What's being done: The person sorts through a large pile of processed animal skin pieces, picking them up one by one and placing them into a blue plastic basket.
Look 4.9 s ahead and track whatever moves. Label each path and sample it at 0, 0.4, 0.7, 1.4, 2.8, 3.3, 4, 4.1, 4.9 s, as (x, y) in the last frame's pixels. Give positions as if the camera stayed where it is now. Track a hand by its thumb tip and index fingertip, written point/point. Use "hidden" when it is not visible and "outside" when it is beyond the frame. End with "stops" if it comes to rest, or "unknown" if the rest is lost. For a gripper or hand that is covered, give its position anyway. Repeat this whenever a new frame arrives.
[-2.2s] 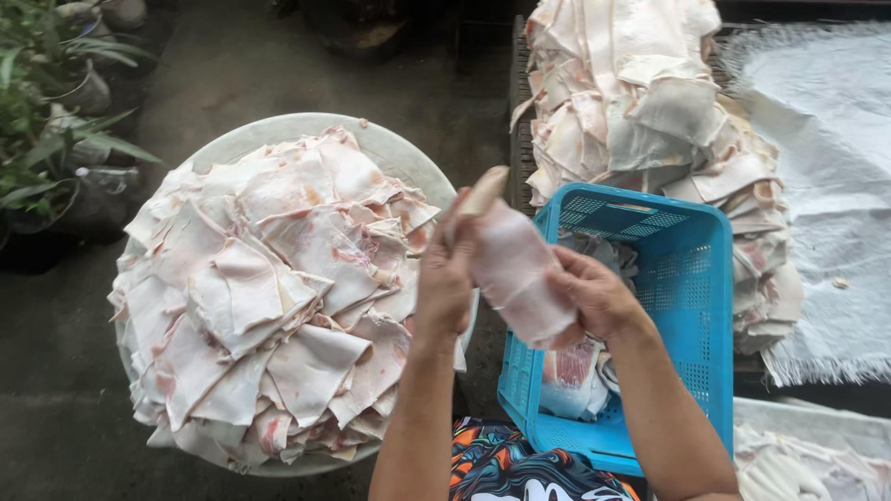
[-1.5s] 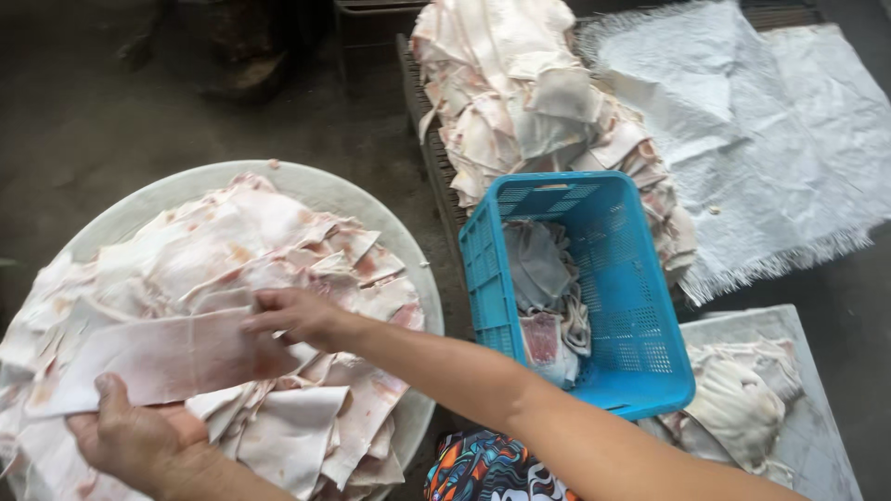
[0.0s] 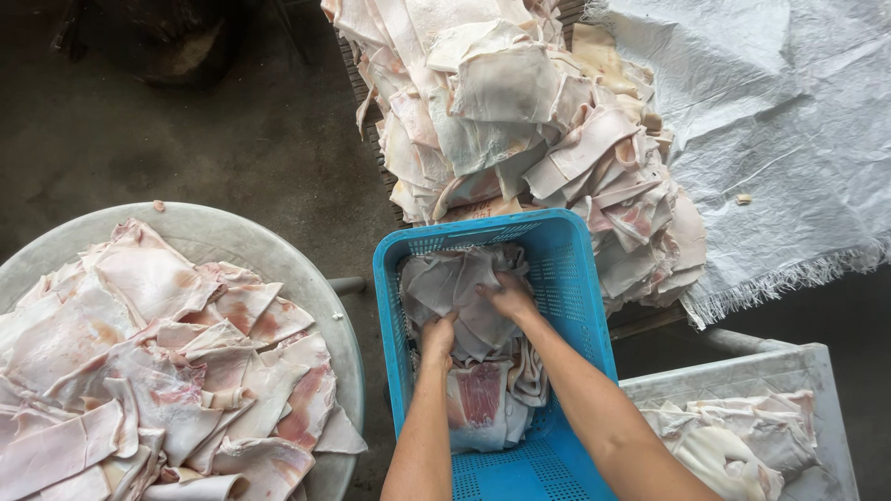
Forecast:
pale oblong skin piece with yellowish end: (466, 292) (486, 317) (492, 315) (453, 382) (74, 435) stops
broad white skin piece: hidden hidden hidden hidden (450, 294) (482, 358) (434, 342) (423, 335) (351, 344)
left hand: (456, 308)/(455, 307) (469, 299)/(493, 293) (486, 308)/(499, 297) (434, 394)/(437, 358) (435, 356)/(433, 336) (456, 331)/(466, 347) (411, 362)/(415, 327) (404, 368)/(406, 328) (327, 360)/(325, 318)
right hand: (476, 288)/(493, 276) (497, 293)/(486, 275) (508, 315)/(511, 288) (457, 394)/(454, 349) (438, 324)/(454, 303) (485, 350)/(472, 345) (455, 349)/(445, 317) (447, 341)/(436, 311) (483, 358)/(482, 342)

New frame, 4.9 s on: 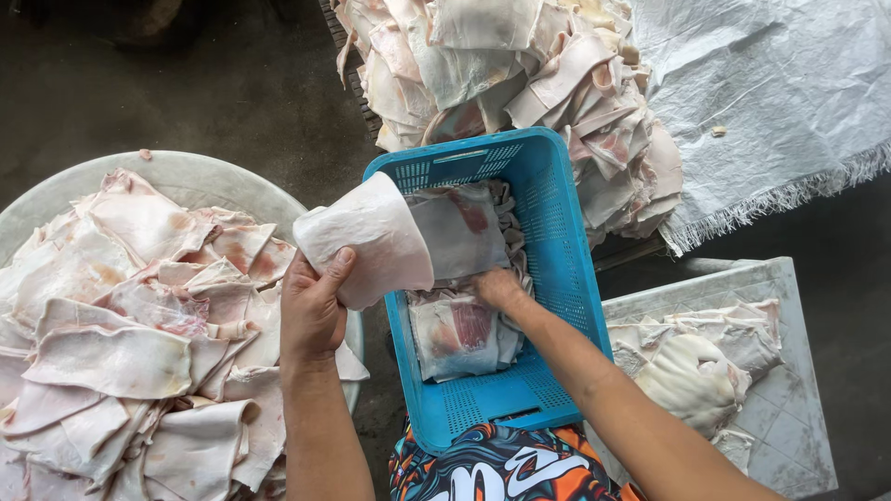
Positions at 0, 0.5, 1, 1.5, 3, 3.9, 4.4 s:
broad white skin piece: (365, 244) (354, 238) (278, 261) (302, 238) (513, 239) (230, 297) (263, 318)
square skin piece with pink spot: hidden hidden hidden hidden hidden (477, 231) (492, 214)
left hand: (346, 255)/(341, 224) (337, 255)/(338, 225) (249, 284)/(256, 257) (272, 251)/(280, 227) (509, 235)/(510, 219) (206, 321)/(173, 314) (311, 257)/(308, 238)
right hand: (476, 294)/(475, 281) (436, 256)/(420, 254) (452, 227)/(455, 218) (433, 232)/(453, 228) (510, 218)/(503, 228) (276, 353)/(287, 303) (482, 213)/(488, 197)

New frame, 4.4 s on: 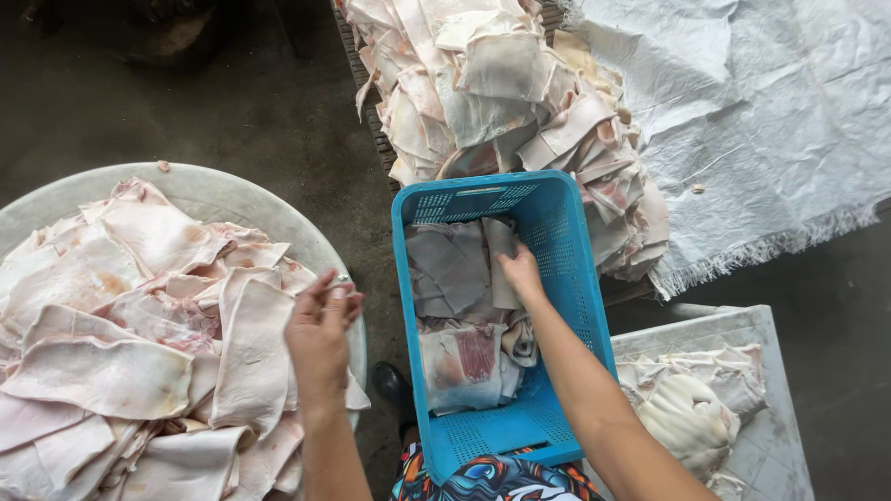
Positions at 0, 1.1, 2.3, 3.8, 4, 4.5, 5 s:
square skin piece with pink spot: (501, 262) (527, 287) (174, 298) (91, 314) stops
skin piece with dark red and orange patches: (462, 362) (462, 362) hidden (484, 349) (512, 354) (550, 346) (529, 336)
left hand: (341, 291)/(337, 271) (489, 284)/(510, 274) (55, 369)/(58, 355) (480, 322)/(459, 301) (511, 336)/(493, 301) (527, 304)/(524, 296) (470, 328)/(440, 275)
right hand: (492, 260)/(497, 244) (561, 280)/(542, 267) (233, 312)/(235, 262) (481, 360)/(482, 356) (511, 364)/(500, 354) (560, 355)/(546, 333) (563, 335)/(551, 282)

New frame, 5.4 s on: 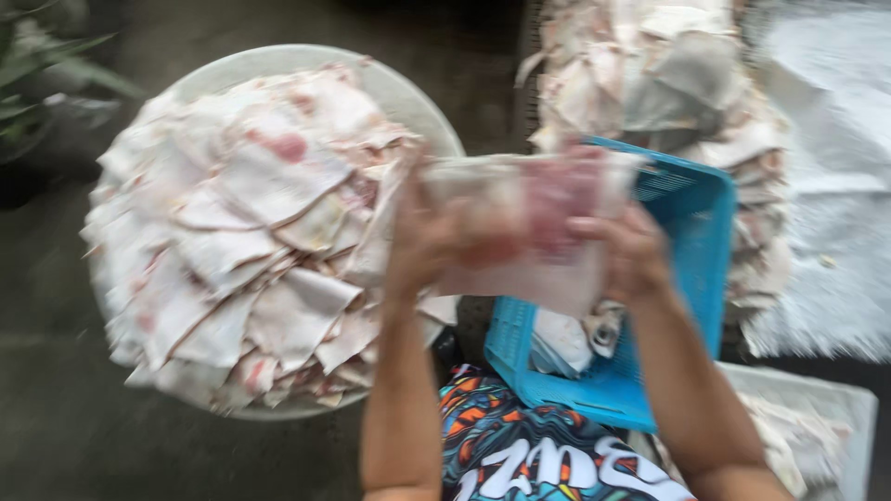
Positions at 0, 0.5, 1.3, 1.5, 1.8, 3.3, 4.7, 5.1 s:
skin piece with dark red and orange patches: (522, 225) (312, 240) stops
small pale skin piece: hidden hidden (549, 317) (568, 305) (570, 296) (560, 231) (608, 194) (272, 128)
pale rectangular skin piece: hidden hidden (556, 336) (556, 336) (566, 331) (595, 314) (602, 246) (288, 168)
left hand: (460, 208)/(433, 154) (350, 201)/(324, 175) (631, 258)/(621, 242) (612, 277)/(603, 264) (607, 270)/(592, 260) (578, 232)/(583, 230) (602, 196)/(602, 157) (309, 147)/(283, 117)
right hand: (579, 226)/(574, 185) (506, 213)/(486, 202) (571, 315)/(573, 293) (565, 325)/(569, 300) (569, 329)/(565, 316) (603, 303)/(594, 306) (635, 195)/(637, 152) (298, 143)/(306, 65)

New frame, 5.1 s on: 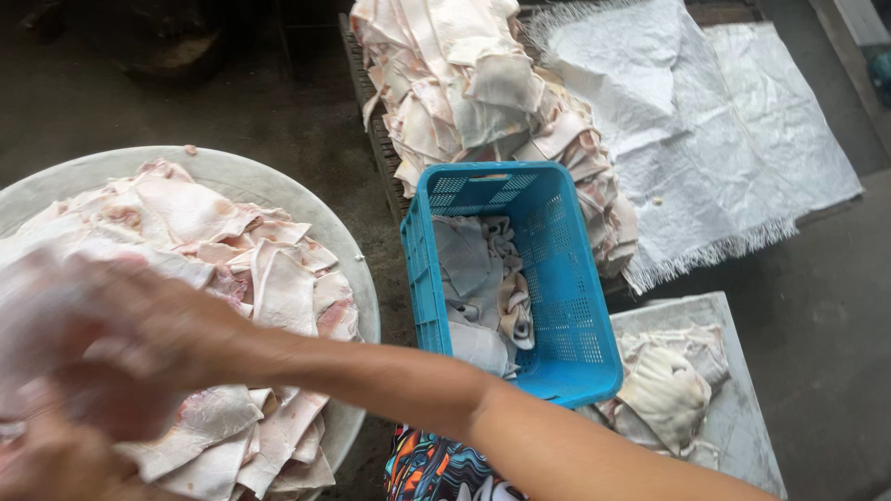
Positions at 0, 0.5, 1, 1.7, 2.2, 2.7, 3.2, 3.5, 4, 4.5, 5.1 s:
small pale skin piece: (63, 334) (56, 397) stops
folded pale skin piece: hidden hidden (429, 356) (426, 361) (431, 362) (437, 359) (540, 261) (547, 261) (535, 256) (93, 322) (117, 357)
left hand: (111, 344)/(67, 326) (203, 310)/(169, 289) (408, 259)/(400, 242) (432, 264)/(423, 253) (433, 272)/(426, 262) (437, 271)/(431, 260) (582, 270)/(565, 258) (582, 270)/(546, 238) (562, 269)/(519, 230) (126, 372)/(39, 362) (404, 230)/(399, 212)
right hand: (92, 352)/(71, 268) (409, 259)/(397, 258) (447, 356)/(450, 331) (451, 350)/(445, 343) (446, 349)/(438, 350) (459, 361)/(453, 345) (560, 238)/(554, 231) (574, 229)/(562, 214) (557, 228)/(546, 211) (166, 300)/(168, 230) (457, 304)/(472, 303)

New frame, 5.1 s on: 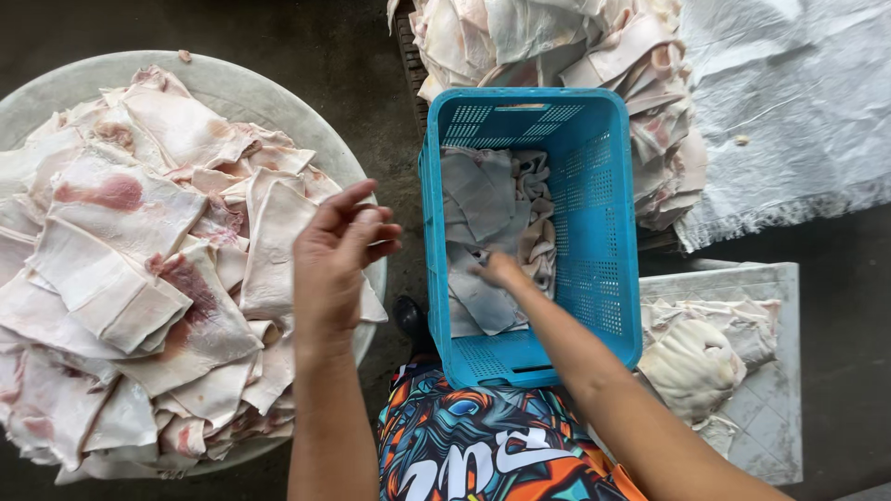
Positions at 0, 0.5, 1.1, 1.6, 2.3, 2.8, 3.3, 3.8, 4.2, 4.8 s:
smooth pale pink skin slab: (480, 289) (463, 290) (464, 291) (619, 199) (569, 189) (154, 246) (154, 274) stops
folded pinkish skin piece: hidden hidden hidden hidden hidden hidden (501, 313) (487, 288) (515, 277) (697, 216)
left hand: (371, 213)/(372, 187) (404, 220)/(401, 200) (434, 214)/(430, 196) (634, 249)/(561, 174) (533, 238)/(515, 175) (138, 302)/(78, 289) (390, 209)/(389, 183) (478, 213)/(471, 196) (488, 213)/(480, 194) (609, 272)/(594, 221)
right hand: (465, 267)/(483, 267) (469, 293)/(465, 266) (456, 293)/(456, 285) (617, 218)/(624, 197) (547, 210)/(551, 155) (191, 249)/(195, 182) (496, 207)/(488, 212) (467, 298)/(466, 291) (497, 304)/(484, 284) (665, 225)/(666, 195)

